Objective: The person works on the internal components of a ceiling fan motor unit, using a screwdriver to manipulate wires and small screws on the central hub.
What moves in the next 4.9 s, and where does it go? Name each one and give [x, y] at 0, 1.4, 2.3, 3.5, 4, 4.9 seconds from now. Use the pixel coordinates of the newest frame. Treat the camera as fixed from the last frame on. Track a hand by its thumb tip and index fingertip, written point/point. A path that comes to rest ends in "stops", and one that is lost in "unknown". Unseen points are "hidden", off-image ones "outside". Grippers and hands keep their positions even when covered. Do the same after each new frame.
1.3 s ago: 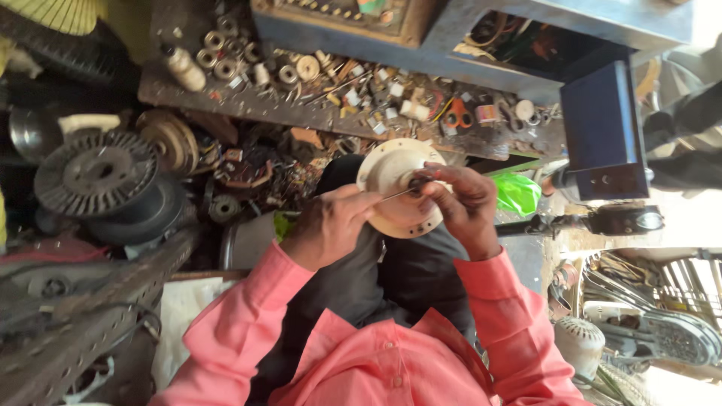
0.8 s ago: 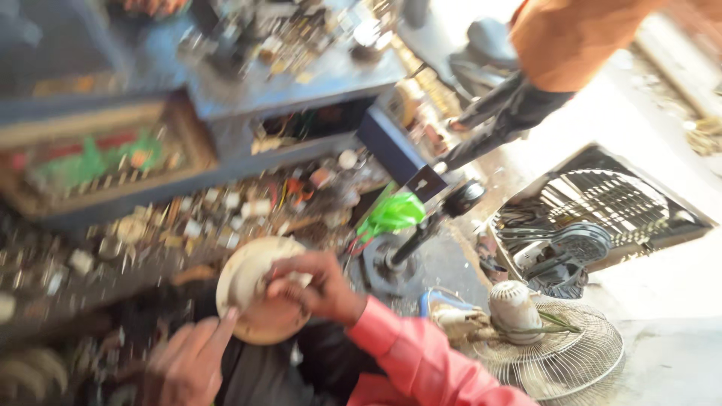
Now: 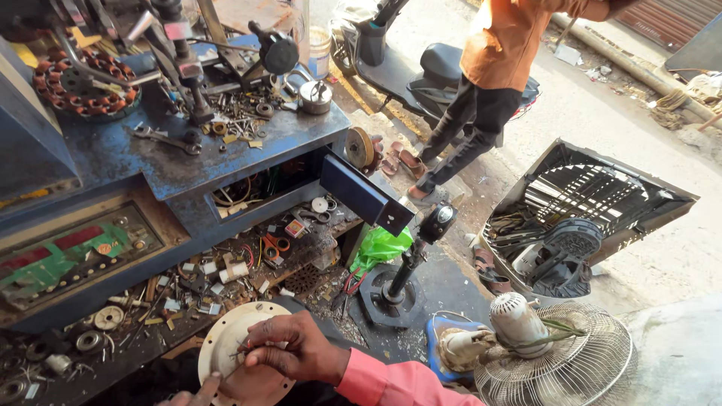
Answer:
cream ceiling fan motor: [248, 354] [243, 356] [233, 350] [252, 375] [264, 370] [255, 375]
blue-handled screwdriver: [221, 381] [233, 395] hidden [236, 384] hidden hidden
left hand: [226, 390]/[234, 367] [283, 369]/[298, 344] [297, 332]/[317, 304] [218, 403]/[223, 382] [224, 387]/[213, 386] [237, 390]/[238, 386]
right hand: [250, 363]/[248, 349] [240, 372]/[244, 354] [239, 369]/[233, 358] [246, 376]/[248, 353] [264, 360]/[268, 338] [254, 372]/[253, 350]

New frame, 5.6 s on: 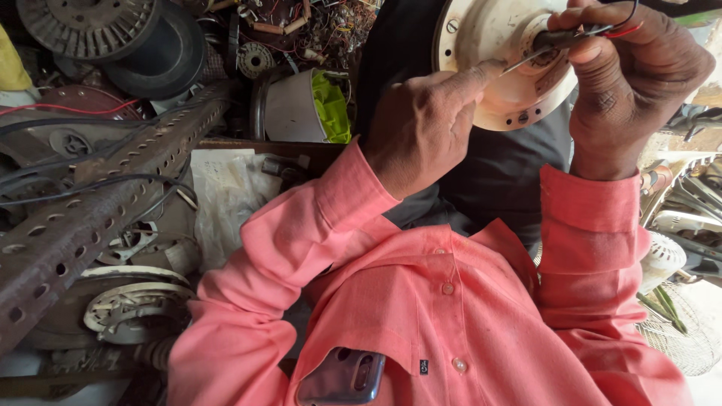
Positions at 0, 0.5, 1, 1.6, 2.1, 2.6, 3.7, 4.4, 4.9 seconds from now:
blue-handled screwdriver: [510, 69] [523, 39] [464, 68] [409, 94] outside outside outside stops
left hand: [476, 88]/[499, 62] [471, 50]/[502, 17] [485, 31]/[488, 17] [375, 131]/[382, 107] [320, 177]/[320, 168] outside [399, 112]/[399, 95] [433, 143]/[439, 120] [416, 127]/[424, 108]
right hand: [579, 51]/[589, 15] [583, 46]/[591, 12] [580, 42]/[586, 7] [612, 104]/[652, 43] [543, 224]/[532, 218] [514, 273]/[506, 262] [516, 286]/[515, 267] [515, 253]/[523, 238] unknown

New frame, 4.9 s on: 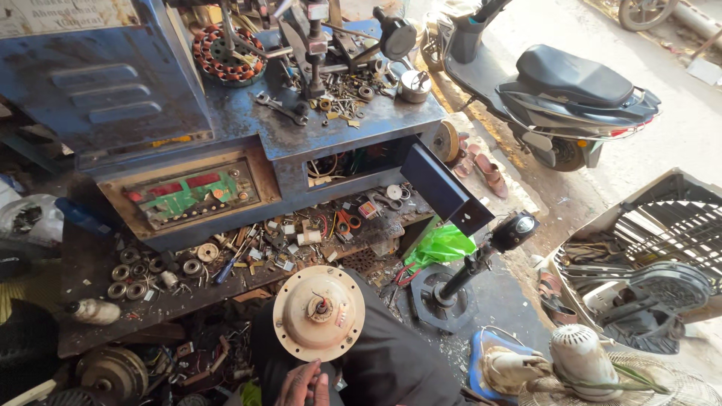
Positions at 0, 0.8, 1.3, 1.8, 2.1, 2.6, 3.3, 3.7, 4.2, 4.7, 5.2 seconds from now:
blue-handled screwdriver: [232, 262] [232, 262] [232, 262] [248, 253] [257, 247] [271, 239] hidden hidden hidden hidden hidden
flat yellow blade tool: hidden [413, 370] [208, 293] [228, 281] [214, 274] [252, 243] [311, 217] [302, 370] [305, 349] [300, 329] [309, 325]
left hand: [322, 376]/[317, 361] [374, 405]/[358, 376] [224, 302]/[215, 300] [228, 299]/[223, 300] [216, 295]/[207, 286] [252, 259]/[247, 248] [317, 229]/[311, 216] [306, 372]/[298, 358] [304, 352]/[303, 342] [294, 336]/[293, 330] [293, 338]/[295, 340]

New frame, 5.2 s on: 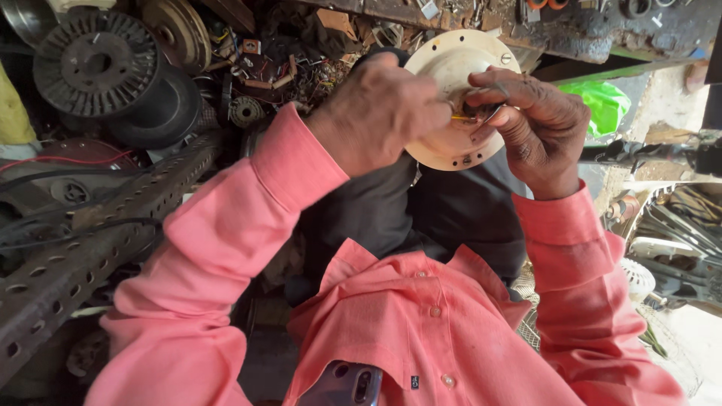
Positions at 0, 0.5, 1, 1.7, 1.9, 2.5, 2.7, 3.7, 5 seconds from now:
flat yellow blade tool: [458, 117] [458, 209] [444, 132] [461, 108] [458, 106] [460, 120] [460, 126] [449, 123] [454, 117]
left hand: [427, 120]/[425, 123] [441, 190]/[455, 191] [437, 145]/[444, 120] [428, 116]/[451, 101] [431, 104]/[449, 96] [435, 103]/[437, 102] [437, 124]/[437, 116] [434, 144]/[441, 114] [434, 127]/[444, 110]
right hand: [496, 118]/[484, 87] [504, 106]/[496, 81] [499, 102]/[498, 75] [501, 108]/[494, 86] [500, 109]/[492, 88] [498, 116]/[488, 92] [501, 115]/[490, 93] [497, 106]/[488, 86] [478, 123]/[489, 96]

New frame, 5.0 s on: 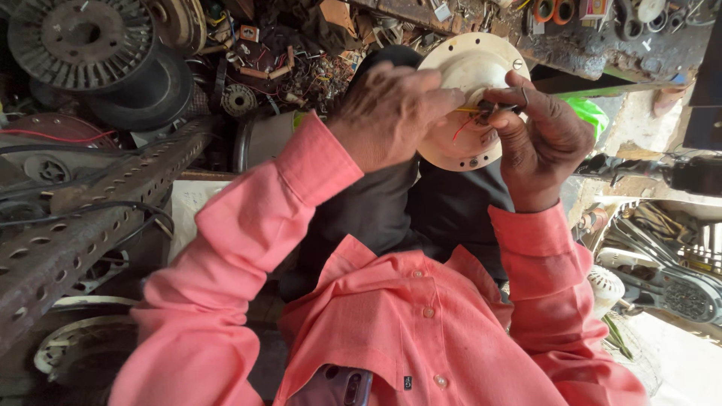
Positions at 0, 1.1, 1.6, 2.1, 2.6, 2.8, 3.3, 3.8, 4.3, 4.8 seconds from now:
cream ceiling fan motor: [472, 101] [470, 100] [471, 97] [466, 96] [464, 98] [463, 98] [487, 94] [488, 99] [470, 106] [465, 102]
flat yellow blade tool: [465, 109] [467, 111] [462, 112] [457, 112] [458, 115] [460, 116] hidden hidden hidden [442, 113]
left hand: [445, 117]/[456, 102] [449, 108]/[451, 100] [465, 119]/[461, 114] [441, 131]/[454, 106] [448, 127]/[455, 110] [448, 128]/[455, 111] [461, 99]/[476, 93] [471, 126]/[466, 129] [430, 147]/[432, 148] [435, 130]/[448, 107]
right hand: [492, 115]/[502, 91] [498, 110]/[498, 91] [503, 109]/[500, 88] [502, 103]/[505, 80] [504, 106]/[506, 82] [500, 108]/[501, 85] [507, 109]/[499, 91] [502, 118]/[502, 93] [499, 117]/[495, 98] [508, 106]/[508, 81]

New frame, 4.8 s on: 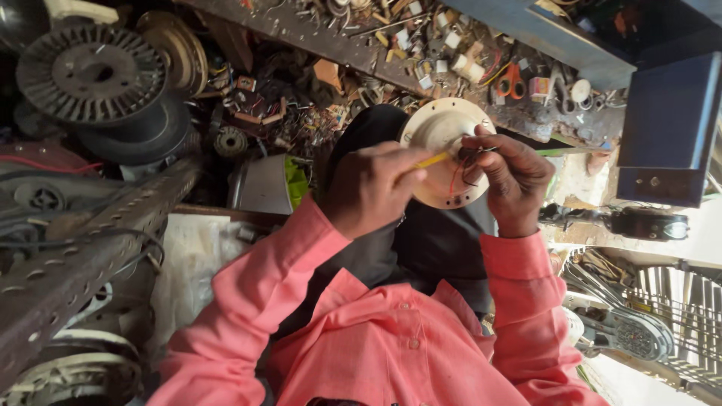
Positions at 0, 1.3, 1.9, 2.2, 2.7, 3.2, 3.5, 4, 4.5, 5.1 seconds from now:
flat yellow blade tool: [431, 161] [455, 171] [453, 155] [452, 148] [451, 134] [452, 151] [452, 161] [455, 157] [454, 160] hidden
left hand: [426, 175]/[436, 157] [449, 195]/[446, 171] [427, 175]/[450, 154] [438, 155]/[443, 149] [435, 144]/[435, 153] [440, 148]/[437, 149] [437, 167]/[428, 164] [436, 161]/[428, 159] [436, 148]/[440, 152] [426, 181]/[424, 182]
right hand: [484, 157]/[483, 137] [485, 155]/[491, 137] [483, 157]/[480, 141] [480, 155]/[481, 139] [479, 157]/[478, 140] [478, 163]/[470, 147] [478, 164]/[470, 145] [479, 162]/[470, 145] [476, 167]/[467, 149] [465, 179]/[459, 158]

